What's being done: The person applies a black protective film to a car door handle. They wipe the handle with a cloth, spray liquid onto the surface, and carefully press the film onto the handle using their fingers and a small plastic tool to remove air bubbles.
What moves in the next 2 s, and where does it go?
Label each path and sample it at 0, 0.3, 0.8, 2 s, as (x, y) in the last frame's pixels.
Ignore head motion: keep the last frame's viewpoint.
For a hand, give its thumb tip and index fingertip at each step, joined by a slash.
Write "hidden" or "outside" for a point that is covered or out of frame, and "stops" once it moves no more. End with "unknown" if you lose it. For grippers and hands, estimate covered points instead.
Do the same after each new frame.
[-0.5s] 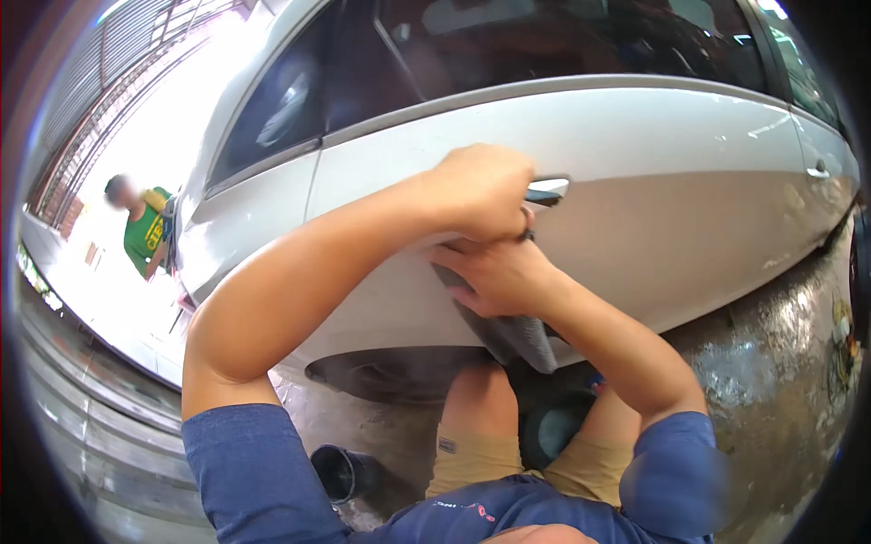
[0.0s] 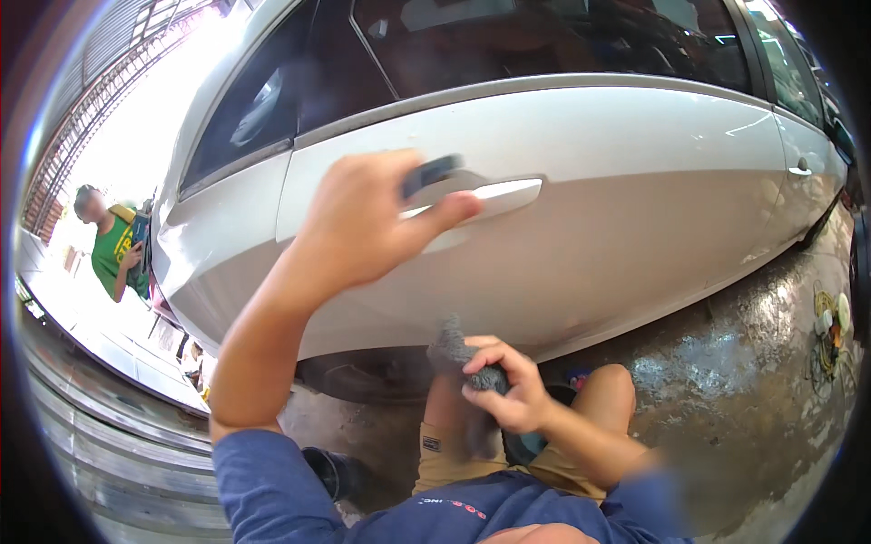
gray cloth: (471, 381) (452, 434) (436, 293) (381, 294)
small black plastic squeegee: (429, 174) (327, 341) (323, 372) (608, 361)
left hand: (469, 223)/(414, 212) (348, 338)/(367, 328) (343, 369)/(360, 377) (383, 303)/(375, 330)
right hand: (471, 393)/(468, 371) (448, 447)/(442, 421) (433, 327)/(404, 313) (608, 375)/(607, 363)

